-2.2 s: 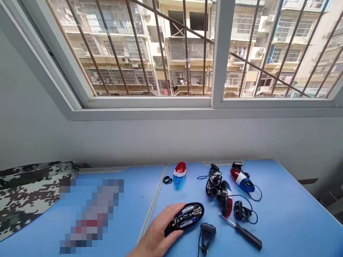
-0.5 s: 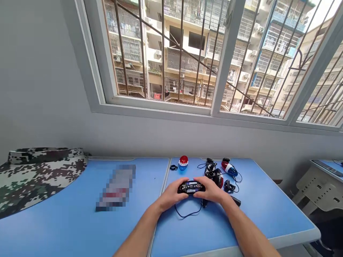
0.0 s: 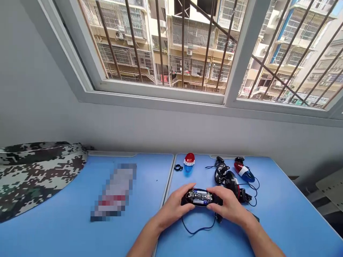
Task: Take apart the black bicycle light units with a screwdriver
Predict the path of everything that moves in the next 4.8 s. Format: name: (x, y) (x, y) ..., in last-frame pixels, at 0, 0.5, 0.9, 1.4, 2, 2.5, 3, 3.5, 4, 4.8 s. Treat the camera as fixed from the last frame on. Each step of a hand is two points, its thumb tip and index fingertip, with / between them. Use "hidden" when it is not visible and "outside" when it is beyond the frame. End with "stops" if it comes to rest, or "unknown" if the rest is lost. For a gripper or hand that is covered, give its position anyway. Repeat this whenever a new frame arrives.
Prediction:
black oval bicycle light base: (200, 198) (198, 196) (198, 196) (201, 200) (198, 206) (196, 204) (196, 202) (197, 203) stops
blue and silver battery: (200, 192) (200, 191) (196, 191) (197, 198) (193, 205) (193, 203) (192, 202) (193, 203) (193, 204) (195, 205)
left hand: (153, 206)/(160, 185) (154, 209)/(157, 191) (156, 212)/(155, 191) (158, 222)/(161, 186) (160, 234)/(161, 184) (164, 237)/(158, 183) (162, 230)/(158, 180) (163, 232)/(159, 182) (162, 229)/(159, 184) (164, 231)/(165, 186)
right hand: (171, 205)/(167, 191) (170, 213)/(165, 194) (172, 202)/(167, 198) (170, 197)/(163, 187) (171, 198)/(163, 193) (171, 198)/(164, 199) (170, 199)/(160, 194) (166, 199)/(160, 195) (171, 195)/(161, 196) (171, 196)/(163, 198)

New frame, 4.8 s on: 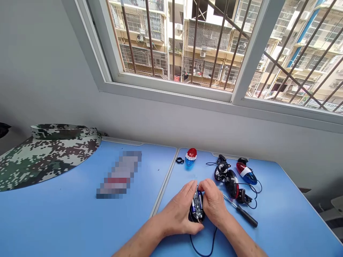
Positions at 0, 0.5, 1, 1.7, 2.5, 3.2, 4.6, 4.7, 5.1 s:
black oval bicycle light base: (197, 206) (198, 206) (199, 207) (196, 201) (197, 200) (193, 201) (196, 199) (196, 199) (198, 196)
blue and silver battery: (201, 201) (201, 201) (204, 202) (201, 202) (214, 185) (191, 154) (189, 158) stops
blue and silver battery: (193, 205) (194, 206) (196, 207) (193, 200) (193, 200) (190, 200) (192, 199) (192, 199) (194, 195)
left hand: (159, 226)/(164, 182) (160, 227)/(166, 185) (161, 229)/(167, 189) (159, 220)/(161, 178) (159, 218)/(160, 177) (158, 222)/(158, 178) (160, 218)/(160, 175) (160, 217)/(160, 175) (157, 213)/(161, 174)
right hand: (169, 192)/(162, 193) (168, 191)/(162, 194) (169, 192)/(166, 196) (169, 202)/(160, 195) (171, 181)/(170, 180) (159, 154)/(152, 154) (156, 157)/(150, 157) (158, 159)/(152, 158) (172, 190)/(164, 179)

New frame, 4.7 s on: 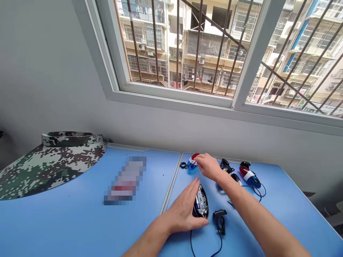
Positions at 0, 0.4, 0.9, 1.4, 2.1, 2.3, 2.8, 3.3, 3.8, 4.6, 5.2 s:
black oval bicycle light base: (201, 203) (203, 200) (204, 198) (206, 195) (208, 196) (208, 197) (208, 200) (207, 202) stops
blue and silver battery: (197, 203) (199, 199) hidden hidden hidden hidden hidden (210, 198) stops
left hand: (165, 222)/(164, 179) (163, 218)/(165, 179) (155, 213)/(168, 179) (166, 205)/(169, 193) (167, 212)/(168, 179) (169, 214)/(166, 178) (172, 222)/(166, 178) (170, 221)/(167, 179) (171, 224)/(168, 180) (171, 223)/(174, 184) (173, 223)/(175, 190)
right hand: (161, 163)/(155, 162) (176, 194)/(169, 184) (173, 190)/(167, 178) (174, 203)/(172, 194) (172, 212)/(173, 202) (174, 215)/(170, 201) (177, 211)/(169, 198) (177, 196)/(169, 191) (178, 193)/(170, 190) stops

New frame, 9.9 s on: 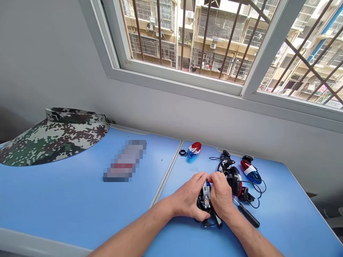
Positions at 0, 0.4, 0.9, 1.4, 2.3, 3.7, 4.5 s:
blue and silver battery: (208, 189) (209, 189) (209, 189) (209, 189) (221, 181) (192, 152) (192, 154)
left hand: (169, 216)/(174, 186) (169, 216)/(174, 186) (169, 218)/(175, 185) (169, 215)/(174, 180) (169, 217)/(173, 177) (170, 221)/(170, 173) (170, 220)/(169, 173)
right hand: (178, 183)/(170, 184) (177, 183)/(171, 185) (179, 183)/(172, 184) (177, 181)/(172, 181) (180, 175)/(179, 171) (161, 148)/(156, 149) (160, 150)/(155, 151)

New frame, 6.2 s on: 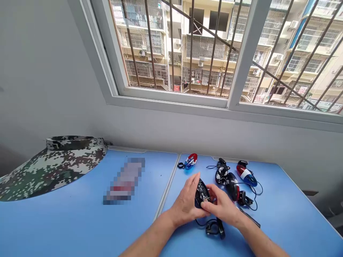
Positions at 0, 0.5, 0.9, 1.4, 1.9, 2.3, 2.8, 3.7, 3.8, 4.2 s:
black oval bicycle light base: (202, 195) (204, 192) (204, 191) (202, 195) (197, 188) (190, 178) (181, 170) (177, 171) stops
black wired handlebar switch: (217, 228) (217, 228) (217, 228) (217, 228) (217, 228) (215, 227) (203, 186) (185, 181) (185, 180) (183, 182)
left hand: (169, 211)/(163, 173) (157, 193)/(160, 173) (163, 198)/(165, 182) (162, 205)/(166, 182) (158, 195)/(162, 180) (152, 184)/(153, 173) (142, 174)/(141, 165) (138, 179)/(140, 171) (138, 180)/(141, 171) (138, 176)/(140, 167)
right hand: (165, 205)/(163, 191) (172, 195)/(169, 188) (173, 190)/(171, 185) (171, 200)/(168, 187) (173, 199)/(170, 184) (184, 244)/(174, 229) (164, 190)/(159, 178) (154, 185)/(151, 183) (154, 184)/(151, 182) (152, 187)/(150, 185)

